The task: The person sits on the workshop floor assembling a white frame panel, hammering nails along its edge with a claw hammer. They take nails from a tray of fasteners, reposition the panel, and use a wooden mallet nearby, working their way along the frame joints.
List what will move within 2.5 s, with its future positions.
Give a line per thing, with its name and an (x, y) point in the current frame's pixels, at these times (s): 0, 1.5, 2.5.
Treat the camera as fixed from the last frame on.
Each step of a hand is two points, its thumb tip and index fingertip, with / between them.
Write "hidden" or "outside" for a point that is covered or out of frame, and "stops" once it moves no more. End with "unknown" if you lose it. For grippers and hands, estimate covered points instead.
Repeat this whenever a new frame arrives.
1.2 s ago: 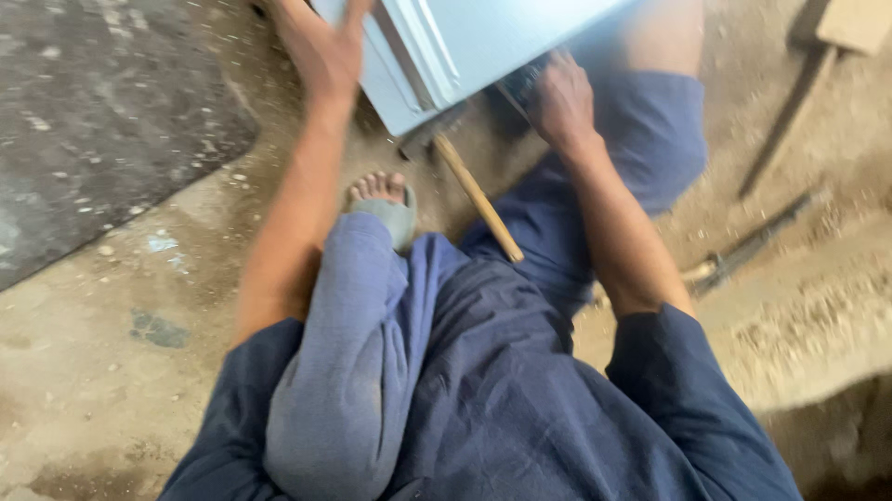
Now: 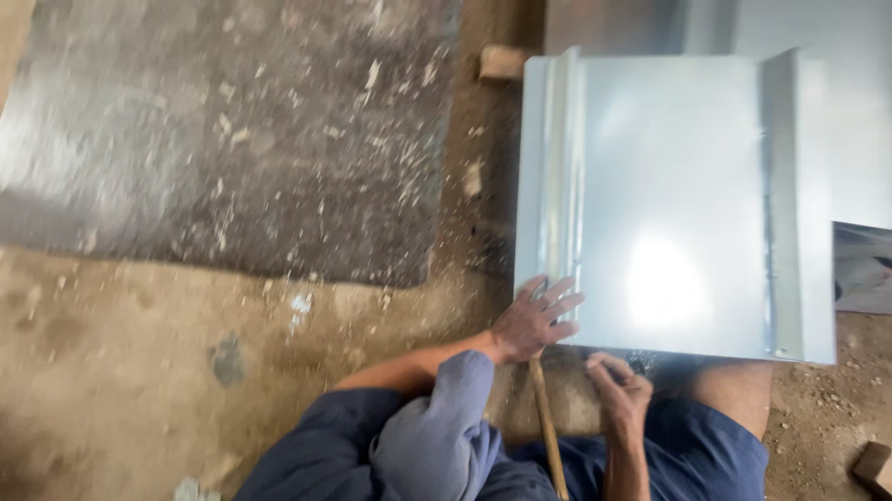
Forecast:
white metal frame panel: (676, 206) (677, 301) (663, 290)
wooden-handled claw hammer: (545, 411) (558, 431) (648, 300)
left hand: (549, 323)/(570, 328) (570, 327)/(603, 348) (561, 366)/(569, 364)
right hand: (590, 366)/(589, 361) (570, 381)/(586, 380) (636, 345)/(619, 369)

